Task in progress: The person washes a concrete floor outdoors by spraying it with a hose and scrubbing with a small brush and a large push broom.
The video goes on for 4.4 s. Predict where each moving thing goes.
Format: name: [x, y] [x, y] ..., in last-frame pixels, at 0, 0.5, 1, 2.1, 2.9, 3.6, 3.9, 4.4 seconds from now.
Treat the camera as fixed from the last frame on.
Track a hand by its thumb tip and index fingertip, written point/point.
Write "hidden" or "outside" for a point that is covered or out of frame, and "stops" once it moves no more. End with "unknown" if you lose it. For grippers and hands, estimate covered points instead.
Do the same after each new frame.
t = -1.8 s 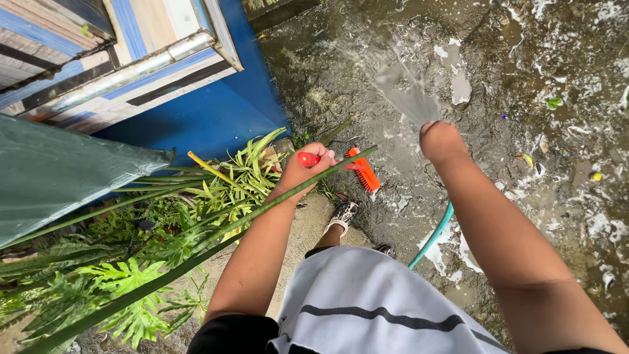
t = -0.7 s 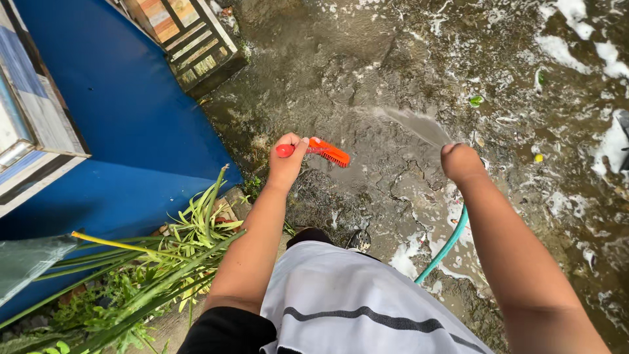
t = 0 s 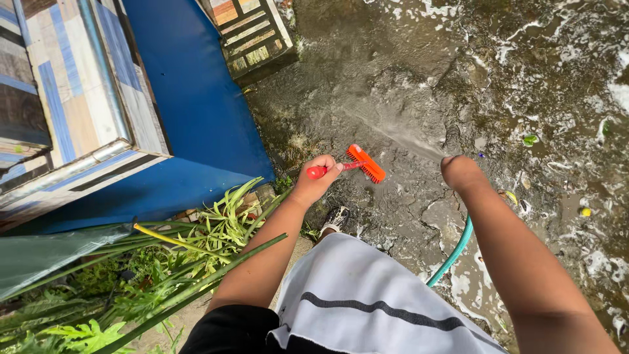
orange scrub broom with red handle: [350, 166] [339, 162] [338, 165] [337, 169] [280, 173] [299, 182] stops
teal garden hose: [458, 251] [442, 233] [436, 230] [430, 230] [419, 210] [429, 208] stops
left hand: [340, 166]/[331, 174] [332, 167]/[323, 176] [330, 170]/[322, 179] [330, 174]/[321, 183] [255, 146]/[256, 159] [299, 159]/[288, 172] stops
right hand: [447, 157]/[452, 169] [418, 145]/[427, 155] [417, 140]/[424, 152] [416, 138]/[419, 148] [396, 126]/[399, 133] [412, 124]/[416, 131] [406, 130]/[410, 135] [412, 125]/[415, 132]

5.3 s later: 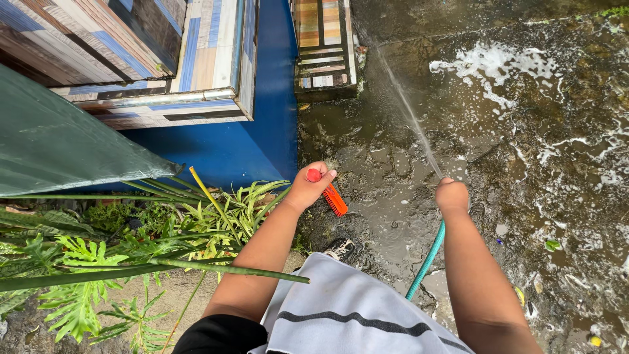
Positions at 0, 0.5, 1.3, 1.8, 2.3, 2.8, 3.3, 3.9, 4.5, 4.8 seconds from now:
teal garden hose: [429, 259] [428, 259] [430, 269] [437, 269] [428, 261] [427, 260] [429, 260] [431, 259] [418, 241] [421, 248]
right hand: [449, 179]/[447, 190] [439, 178]/[438, 190] [433, 184]/[435, 194] [450, 188]/[448, 202] [435, 182]/[433, 197] [442, 181]/[438, 197] [449, 181]/[442, 197] [451, 182]/[443, 197] [439, 173]/[425, 186] [431, 173]/[424, 192]

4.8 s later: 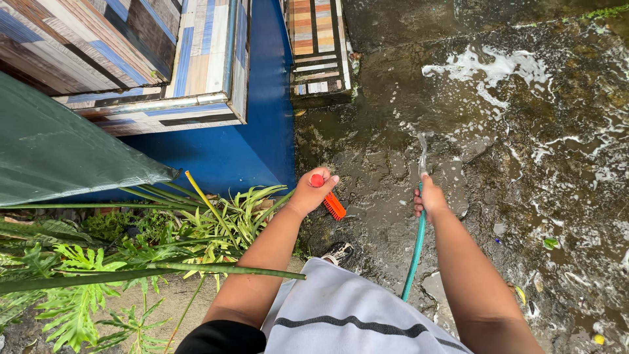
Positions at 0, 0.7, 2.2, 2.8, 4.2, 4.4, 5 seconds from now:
orange scrub broom with red handle: [329, 197] [329, 198] [331, 197] [331, 198] [356, 211] [363, 213] [444, 216]
teal garden hose: [418, 249] [425, 257] [427, 262] [425, 263] [454, 299] [460, 309] [478, 350]
left hand: [337, 179]/[324, 186] [337, 179]/[324, 187] [338, 178]/[324, 186] [338, 180]/[325, 187] [385, 183]/[372, 188] [403, 186]/[386, 189] [458, 205]/[440, 203]
right hand: [425, 174]/[419, 192] [430, 184]/[426, 196] [449, 194]/[441, 207] [446, 195]/[439, 206] [518, 249]/[508, 255] [533, 263]/[519, 268] [585, 327]/[564, 326]

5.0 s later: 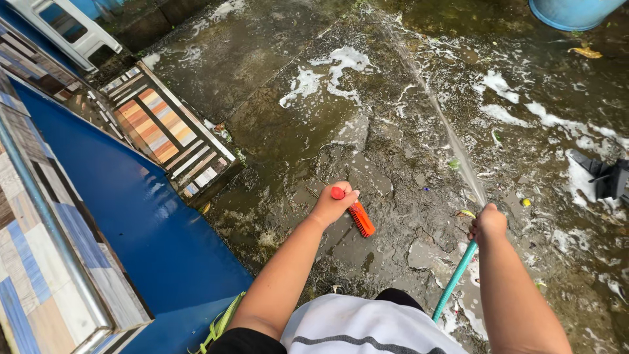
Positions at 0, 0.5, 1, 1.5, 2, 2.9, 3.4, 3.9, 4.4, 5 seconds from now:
orange scrub broom with red handle: [355, 208] [376, 214] [431, 196] [436, 187] [435, 186] [433, 188] [434, 187] [431, 190] [429, 189] [426, 188]
teal garden hose: [455, 278] [475, 288] [512, 305] [516, 304] [513, 303] [505, 302] [504, 309] [500, 308] [488, 297] [472, 285]
left hand: [357, 193]/[344, 201] [402, 181]/[390, 187] [436, 181]/[424, 186] [448, 171]/[433, 174] [451, 171]/[434, 173] [444, 174]/[429, 176] [447, 174]/[432, 177] [445, 174]/[429, 176] [427, 179]/[414, 181] [426, 178]/[413, 182]
right hand: [489, 205]/[480, 214] [527, 214]/[514, 223] [566, 236]/[548, 246] [562, 241]/[547, 250] [555, 241]/[540, 250] [551, 235]/[533, 247] [569, 252]/[550, 256] [551, 248]/[538, 255] [540, 241]/[527, 246] [520, 241]/[510, 244]

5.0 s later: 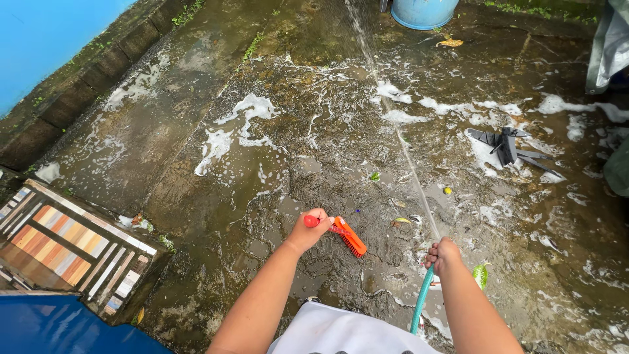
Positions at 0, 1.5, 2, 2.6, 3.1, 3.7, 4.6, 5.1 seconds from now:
orange scrub broom with red handle: [336, 229] [335, 231] [341, 229] [392, 251] [372, 239] [316, 238] [309, 241] [307, 245]
teal garden hose: [422, 298] [417, 306] [427, 309] [430, 334] [445, 327] [461, 334] [439, 312] [438, 308]
left hand: [332, 220]/[322, 228] [330, 223]/[320, 231] [338, 225]/[326, 231] [440, 293]/[456, 284] [381, 242]/[386, 243] [303, 235]/[307, 239] [303, 242]/[306, 244] [304, 244]/[308, 247]
right hand: [443, 238]/[436, 245] [430, 247]/[425, 256] [437, 250]/[433, 256] [448, 243]/[440, 250] [448, 247]/[441, 263] [446, 256]/[443, 269] [430, 239]/[427, 254] [408, 241]/[413, 259]

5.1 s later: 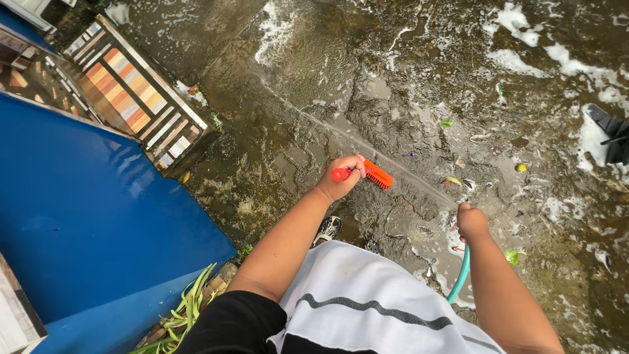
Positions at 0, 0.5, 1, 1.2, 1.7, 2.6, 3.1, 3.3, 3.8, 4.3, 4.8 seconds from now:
orange scrub broom with red handle: [362, 172] [355, 178] [348, 183] [332, 179] [251, 177] [247, 180] [227, 127] [219, 153] [226, 144] [218, 149] [208, 143]
teal garden hose: [463, 274] [456, 259] [457, 256] [466, 259] [456, 259] [391, 215] [347, 205] [340, 202] [320, 182] [319, 171] [313, 177]
left hand: [359, 171]/[362, 175] [346, 189]/[349, 191] [341, 196]/[343, 198] [318, 180]/[323, 182] [224, 168]/[228, 166] [257, 210]/[258, 214] [231, 168]/[233, 176] [220, 212]/[219, 223] [226, 195]/[221, 204] [208, 208]/[205, 217] [197, 197]/[194, 207]
right hand: [464, 204]/[459, 222] [445, 193]/[447, 212] [448, 189]/[450, 208] [460, 187]/[461, 207] [446, 189]/[449, 199] [372, 157]/[378, 177] [337, 162]/[340, 178] [331, 156]/[337, 171] [304, 139]/[312, 152] [301, 129]/[309, 140] [298, 132]/[306, 143]

